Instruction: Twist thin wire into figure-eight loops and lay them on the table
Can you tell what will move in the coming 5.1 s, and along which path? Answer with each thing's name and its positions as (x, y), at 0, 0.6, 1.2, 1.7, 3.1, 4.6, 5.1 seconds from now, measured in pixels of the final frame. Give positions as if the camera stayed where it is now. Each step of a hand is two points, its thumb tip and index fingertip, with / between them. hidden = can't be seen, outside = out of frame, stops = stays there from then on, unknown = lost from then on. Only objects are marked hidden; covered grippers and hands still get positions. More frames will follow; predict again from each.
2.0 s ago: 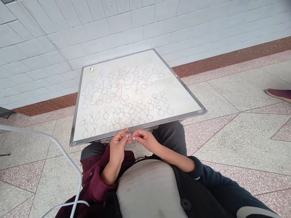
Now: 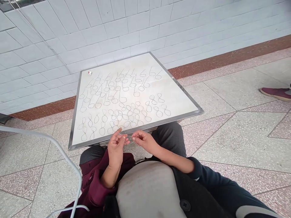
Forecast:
right hand: (132, 139)/(133, 139) (132, 139)/(133, 139) (132, 140)/(130, 141) (131, 142)/(132, 142) (131, 140)/(125, 137) (131, 135)/(130, 134) (130, 140)/(129, 133)

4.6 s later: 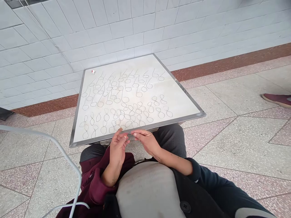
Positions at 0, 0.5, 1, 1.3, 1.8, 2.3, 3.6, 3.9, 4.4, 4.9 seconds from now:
left hand: (125, 136)/(122, 129) (127, 136)/(123, 130) (134, 139)/(128, 129) (132, 138)/(127, 130) (131, 137)/(127, 131) (129, 137)/(125, 130) (133, 139)/(130, 131) stops
right hand: (134, 135)/(132, 133) (132, 139)/(131, 132) (135, 135)/(133, 134) (134, 136)/(133, 135) (134, 137)/(133, 137) (134, 135)/(132, 133) (133, 137)/(135, 134) (133, 138)/(135, 137) (135, 140)/(135, 142) (137, 136)/(135, 138)

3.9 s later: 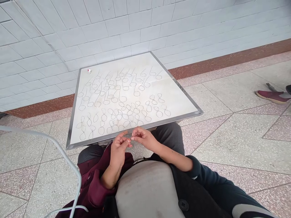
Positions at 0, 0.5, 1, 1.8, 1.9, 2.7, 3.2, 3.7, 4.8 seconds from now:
thin wire loop: (130, 136) (131, 139) (131, 137) (131, 137) (131, 137) (128, 136) (138, 127) (172, 96) (168, 99)
left hand: (130, 139)/(127, 132) (131, 140)/(129, 134) (132, 140)/(129, 132) (132, 140)/(130, 133) (131, 139)/(129, 132) (127, 137)/(124, 131) (125, 135)/(124, 130) (132, 137)/(130, 132) (131, 135)/(132, 132)
right hand: (131, 139)/(133, 137) (133, 141)/(133, 142) (135, 136)/(133, 139) (133, 135)/(130, 136) (133, 135)/(130, 135) (131, 138)/(131, 138) (141, 125)/(141, 125) (175, 98)/(174, 99) (157, 123)/(154, 124)

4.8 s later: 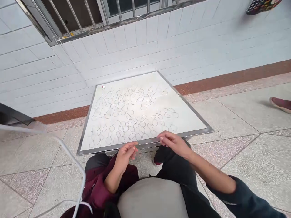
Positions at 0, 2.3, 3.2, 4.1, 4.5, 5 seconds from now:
maroon jacket: (102, 185) (98, 211) (93, 209) (118, 173) stops
left hand: (135, 147)/(137, 144) outside outside (90, 141)/(95, 139) (83, 139)/(88, 138) (110, 151)/(116, 152)
right hand: (161, 138)/(158, 138) (149, 159)/(154, 161) (116, 205)/(104, 200) (104, 196)/(93, 185) (101, 214)/outside (105, 206)/(98, 216)

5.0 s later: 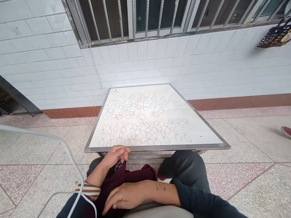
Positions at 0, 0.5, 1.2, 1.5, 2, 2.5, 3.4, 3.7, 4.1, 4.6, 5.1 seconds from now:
thin wire loop: (142, 116) (142, 116) (142, 116) (143, 114) (146, 106) (138, 143) (141, 153) stops
left hand: (125, 148)/(130, 151) (125, 150)/(128, 150) (138, 150)/(142, 151) (138, 144)/(141, 145) (138, 147)/(141, 146) (133, 146)/(133, 142) (139, 152)/(142, 147) stops
right hand: (114, 209)/outside (145, 129)/(143, 130) (143, 116)/(145, 115) (144, 116)/(146, 114) (149, 108)/(147, 107) (141, 145)/(138, 142) (143, 151)/(141, 150) (143, 152)/(140, 151) (143, 152)/(143, 152) (142, 152)/(142, 152) (144, 148)/(143, 148)

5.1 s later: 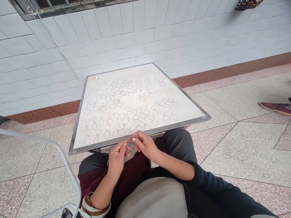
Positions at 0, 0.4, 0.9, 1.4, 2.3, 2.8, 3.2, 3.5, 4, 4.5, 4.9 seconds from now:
thin wire loop: (129, 148) (132, 145) (131, 147) (133, 151) (134, 152) (133, 153) (135, 154) stops
left hand: (126, 143)/(130, 140) (128, 143)/(131, 139) (127, 144)/(125, 138) (132, 147)/(125, 135) (133, 149)/(128, 136) (134, 148)/(128, 137) (136, 149)/(132, 139) (136, 149)/(131, 138) (138, 151)/(133, 138) stops
right hand: (132, 139)/(131, 139) (138, 135)/(133, 137) (138, 135)/(133, 133) (138, 138)/(132, 135) (135, 143)/(134, 139) (135, 140)/(134, 144) (134, 142)/(131, 142) (133, 143)/(133, 146) (134, 143)/(135, 147) (136, 144)/(136, 147) (137, 143)/(136, 146)

